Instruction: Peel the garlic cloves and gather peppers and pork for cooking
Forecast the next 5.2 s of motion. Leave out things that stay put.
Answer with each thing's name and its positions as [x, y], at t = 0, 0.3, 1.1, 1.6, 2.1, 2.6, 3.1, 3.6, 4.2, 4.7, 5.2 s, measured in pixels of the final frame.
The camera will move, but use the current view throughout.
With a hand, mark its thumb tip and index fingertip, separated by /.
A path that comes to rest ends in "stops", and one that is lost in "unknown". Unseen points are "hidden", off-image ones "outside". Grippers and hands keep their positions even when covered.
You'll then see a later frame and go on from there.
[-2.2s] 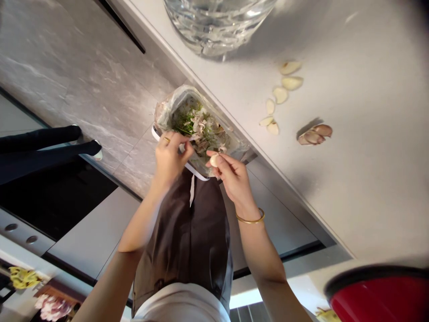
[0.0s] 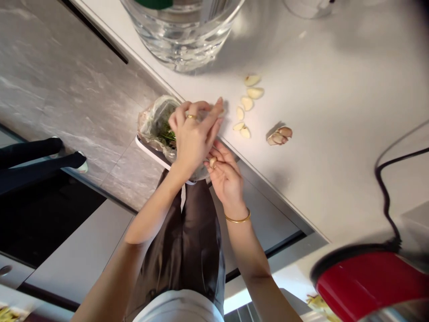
plump garlic clove: [214, 120] [210, 100] stops
small garlic clove: [212, 162] [209, 157] [197, 160] [192, 168] [196, 158] [193, 162] [199, 156] [196, 158] [193, 162] [195, 164] [198, 155]
left hand: [223, 120]/[223, 105] [203, 166]/[210, 153] [191, 170]/[198, 162] [191, 167]/[192, 169] [189, 159]/[190, 155] [183, 156]/[184, 159] [184, 152]/[191, 147] [192, 163]/[195, 158] [191, 166]/[194, 165] [176, 143]/[175, 148] [194, 157]/[194, 157]
right hand: [216, 160]/[215, 142] [210, 158]/[219, 135] [199, 159]/[198, 154] [193, 165]/[192, 159] [198, 157]/[197, 152] [194, 162]/[191, 155] [199, 154]/[199, 152] [196, 156]/[196, 151] [195, 159]/[195, 154] [196, 163]/[193, 155] [198, 156]/[200, 152]

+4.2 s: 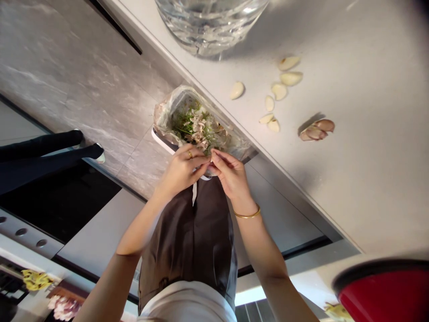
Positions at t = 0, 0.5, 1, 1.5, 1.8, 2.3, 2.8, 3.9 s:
small garlic clove: [211, 159] [214, 161] [217, 152] [213, 159] [216, 159] [209, 159] [215, 149] [215, 154]
left hand: [209, 163]/[213, 162] [194, 139]/[193, 144] [212, 154]/[211, 154] [198, 139]/[196, 147] [214, 157]/[218, 149] [204, 152]/[209, 162] [209, 150]/[214, 149] [213, 155]/[214, 150]
right hand: [214, 156]/[213, 151] [215, 160]/[211, 152] [217, 152]/[219, 148] [215, 161]/[210, 150] [217, 160]/[212, 155] [209, 162]/[205, 160] [216, 151]/[210, 150] [213, 158]/[214, 151]

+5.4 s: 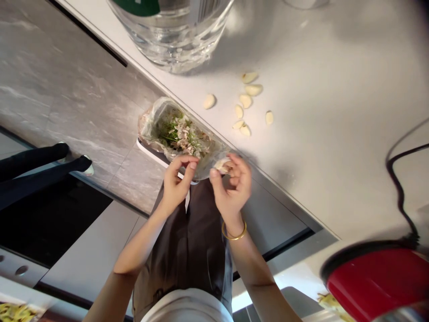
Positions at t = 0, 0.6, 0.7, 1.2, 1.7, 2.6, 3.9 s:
cluster of unpeeled garlic cloves: [225, 166] [280, 173] [255, 170] [208, 169] [200, 168] [204, 166] [202, 162]
left hand: [194, 163]/[196, 161] [222, 156]/[224, 152] [202, 152]/[198, 151] [204, 166]/[206, 155] [192, 161]/[201, 161] [196, 166]/[200, 156] [198, 165]/[202, 160]
right hand: [214, 171]/[232, 155] [273, 176]/[289, 166] [245, 174]/[264, 161] [200, 176]/[206, 158] [203, 170]/[205, 158] [204, 155]/[206, 160] [201, 156]/[204, 155]

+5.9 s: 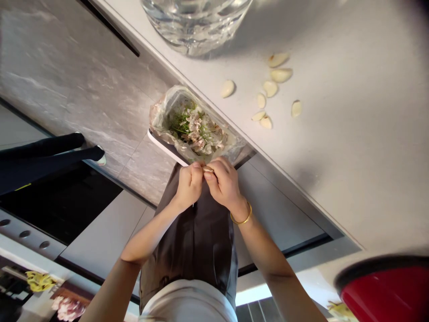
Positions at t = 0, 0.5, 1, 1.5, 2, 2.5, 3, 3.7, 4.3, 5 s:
short garlic clove: [208, 169] [212, 158] [214, 161] [222, 152] [213, 155] [218, 155] [221, 157] [218, 163] [215, 167] [223, 161]
left hand: [198, 161]/[202, 178] [210, 160]/[210, 155] [210, 162]/[212, 162] [215, 158]/[208, 151] [206, 158]/[206, 161] [206, 155]/[205, 160] [199, 150]/[197, 151] [209, 166]/[214, 163] [210, 168]/[216, 164] [212, 162]/[214, 154]
right hand: [204, 171]/[204, 176] [215, 163]/[211, 151] [214, 166]/[211, 156] [222, 154]/[223, 144] [214, 156]/[214, 152] [218, 157]/[218, 151] [222, 156]/[221, 156] [217, 163]/[218, 161] [213, 169]/[213, 161] [223, 163]/[223, 155]

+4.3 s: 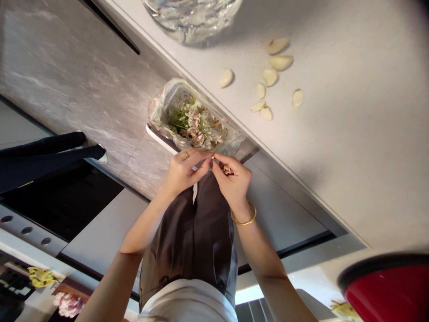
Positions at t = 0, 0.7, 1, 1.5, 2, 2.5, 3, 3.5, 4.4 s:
cluster of unpeeled garlic cloves: [227, 170] [226, 170] [225, 169] [221, 168] [226, 163] [265, 156] [321, 146] [222, 148] [206, 150]
short garlic clove: [214, 158] [221, 152] [220, 153] [216, 152] [220, 149] [219, 152] [285, 126] stops
left hand: [208, 160]/[215, 156] [211, 153]/[212, 146] [211, 158]/[217, 147] [211, 158]/[214, 156] [189, 134]/[196, 135] [210, 149]/[212, 148] [191, 141]/[203, 137] [213, 151]/[215, 133] [193, 145]/[206, 141]
right hand: [212, 162]/[212, 154] [222, 154]/[222, 147] [227, 148]/[219, 155] [218, 149]/[215, 153] [222, 147]/[218, 140] [219, 152]/[220, 152] [306, 129]/[339, 106] [219, 152]/[223, 139] [222, 143]/[210, 143]

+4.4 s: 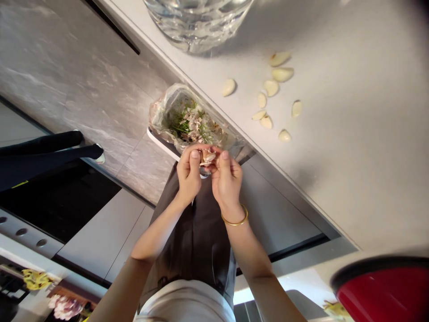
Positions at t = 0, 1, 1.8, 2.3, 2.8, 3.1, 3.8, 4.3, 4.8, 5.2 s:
cluster of unpeeled garlic cloves: [208, 157] [189, 159] hidden hidden hidden hidden [191, 166] [190, 167] [181, 163] [184, 162]
slender garlic clove: hidden [211, 161] [208, 169] [209, 170] [202, 156] [203, 155] [213, 152] [210, 157] [218, 158] [227, 155]
left hand: [195, 152]/[207, 148] [185, 150]/[194, 149] [210, 175]/[210, 166] [210, 172]/[203, 177] [194, 150]/[194, 169] [197, 151]/[193, 169] [207, 158]/[207, 154] [203, 158]/[206, 155] [206, 156]/[207, 161] [204, 155]/[198, 164]
right hand: [223, 151]/[211, 149] [214, 159]/[214, 152] [213, 158]/[215, 179] [214, 161]/[211, 182] [201, 160]/[198, 161] [204, 157]/[201, 151] [214, 161]/[211, 149] [213, 163]/[210, 154] [222, 160]/[219, 154] [230, 155]/[222, 154]

